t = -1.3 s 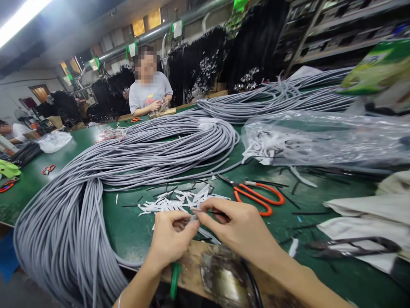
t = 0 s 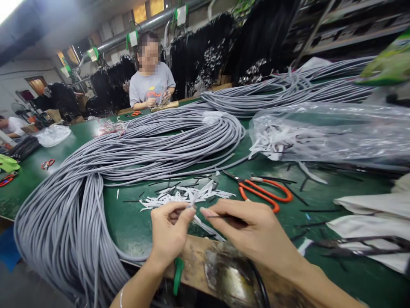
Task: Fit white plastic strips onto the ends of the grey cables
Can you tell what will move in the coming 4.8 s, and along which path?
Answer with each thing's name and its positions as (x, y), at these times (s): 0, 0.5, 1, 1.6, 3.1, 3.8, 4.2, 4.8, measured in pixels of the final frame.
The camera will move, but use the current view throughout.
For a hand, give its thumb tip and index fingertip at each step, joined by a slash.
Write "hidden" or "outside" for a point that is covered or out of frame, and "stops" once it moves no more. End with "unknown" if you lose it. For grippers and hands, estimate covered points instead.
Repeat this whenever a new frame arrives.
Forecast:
grey cable: (184, 211) (192, 215) (194, 214) (190, 215) (191, 215) (190, 214) (190, 216) (197, 221)
white plastic strip: (192, 201) (199, 210) (203, 208) (200, 205) (201, 204) (200, 205) (197, 202) (204, 214)
thin black pick tool: (221, 216) hidden hidden (224, 217) hidden (219, 221) (225, 207) (229, 199)
left hand: (200, 208)/(201, 212) (199, 210)/(208, 225) (200, 211)/(207, 221) (199, 209)/(206, 221) (207, 215)/(194, 200) (201, 213)/(205, 207) (196, 212)/(204, 227) (204, 213)/(211, 235)
right hand: (207, 207)/(207, 220) (203, 202)/(203, 211) (204, 205)/(203, 209) (210, 212)/(206, 220) (205, 203)/(199, 207) (203, 215)/(209, 230) (203, 204)/(197, 204) (205, 204)/(202, 210)

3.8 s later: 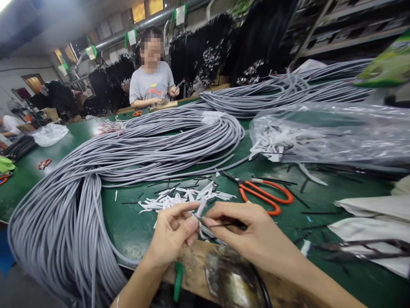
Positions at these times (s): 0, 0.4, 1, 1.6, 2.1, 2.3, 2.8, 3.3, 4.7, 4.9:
grey cable: (191, 217) (190, 220) (198, 225) (201, 225) (202, 231) (205, 242) (187, 217) (187, 221) (207, 219) (202, 219)
white plastic strip: (201, 208) (198, 205) (205, 218) (216, 220) (215, 226) (223, 246) (199, 225) hidden hidden hidden
thin black pick tool: (221, 225) (227, 210) (231, 202) (235, 194) (230, 209) (228, 215) (222, 231) (228, 179) hidden hidden
left hand: (203, 217)/(206, 210) (198, 216)/(205, 230) (206, 216)/(212, 239) (208, 222)/(216, 233) (210, 226)/(217, 242) (220, 239)/(225, 260) (192, 212)/(201, 226) (200, 227)/(209, 247) (209, 225)/(212, 231) (204, 223)/(209, 231)
right hand: (204, 218)/(210, 234) (204, 207)/(198, 206) (206, 208)/(203, 213) (210, 199)/(212, 210) (201, 209)/(230, 228) (208, 229)/(234, 242) (208, 217)/(214, 238) (219, 179)/(232, 199) (215, 203)/(211, 217) (207, 200)/(204, 211)

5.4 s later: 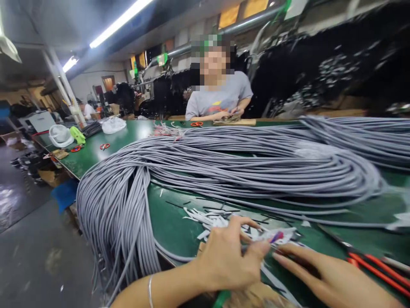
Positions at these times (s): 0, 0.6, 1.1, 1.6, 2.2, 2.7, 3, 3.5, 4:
grey cable: (253, 245) (238, 229) (244, 243) (242, 233) (250, 231) (246, 229) (242, 243) (244, 233) (237, 227)
orange-handled scissors: (365, 264) (356, 259) (320, 277) (356, 269) (336, 266) (342, 261) (337, 258) (319, 258) (305, 263)
left hand: (258, 243)/(253, 225) (249, 230)/(261, 223) (243, 235)/(262, 267) (249, 236)/(262, 234) (273, 232)/(271, 231) (275, 229)/(273, 237) (259, 222)/(260, 235) (262, 235)/(248, 229) (248, 229)/(246, 222)
right hand: (263, 249)/(259, 252) (362, 260)/(362, 268) (263, 253)/(276, 257) (276, 238)/(318, 268) (268, 236)/(301, 256) (267, 238)/(302, 257) (265, 240)/(300, 255) (268, 236)/(288, 251) (258, 238)/(279, 257)

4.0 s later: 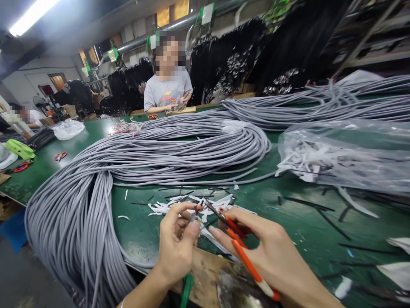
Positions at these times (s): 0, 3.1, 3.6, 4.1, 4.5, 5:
grey cable: hidden hidden hidden (221, 240) (218, 232) (202, 220)
orange-handled scissors: (240, 244) hidden hidden hidden (261, 215) (261, 215)
left hand: (198, 220)/(198, 211) (141, 181)/(141, 187) unknown

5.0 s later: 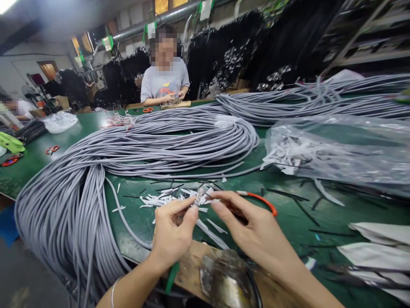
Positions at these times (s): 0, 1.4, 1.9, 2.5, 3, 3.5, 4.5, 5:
grey cable: (188, 210) (176, 213) (184, 210) (187, 211) (185, 207) (187, 207) (190, 214) (190, 215)
left hand: (196, 207)/(204, 199) (180, 202)/(189, 197) (195, 206)/(198, 206) (199, 207)/(202, 210) (190, 204)/(194, 196) (192, 207)/(201, 204) (194, 211)/(207, 212) (195, 213)/(208, 212)
right hand: (208, 201)/(203, 203) (216, 199)/(212, 198) (206, 206)/(201, 216) (207, 207)/(202, 218) (204, 220)/(201, 232) (210, 205)/(209, 217) (210, 210)/(209, 222) (202, 216)/(207, 235)

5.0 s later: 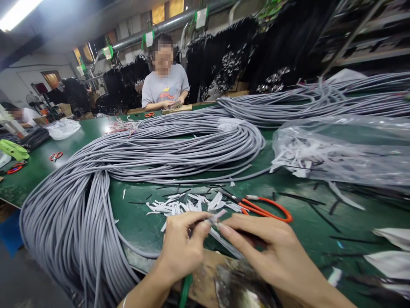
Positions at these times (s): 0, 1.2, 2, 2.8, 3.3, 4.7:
grey cable: (202, 223) (206, 228) (210, 243) (200, 245) (206, 246) (208, 233)
left hand: (207, 222)/(220, 220) (225, 225)/(217, 247) (233, 237)/(218, 263) (220, 220)/(215, 241) (221, 220)/(213, 240) (217, 225)/(219, 231)
right hand: (216, 225)/(221, 246) (216, 220)/(209, 224) (217, 221)/(207, 224) (215, 217)/(207, 222) (214, 218)/(217, 232) (222, 217)/(221, 230)

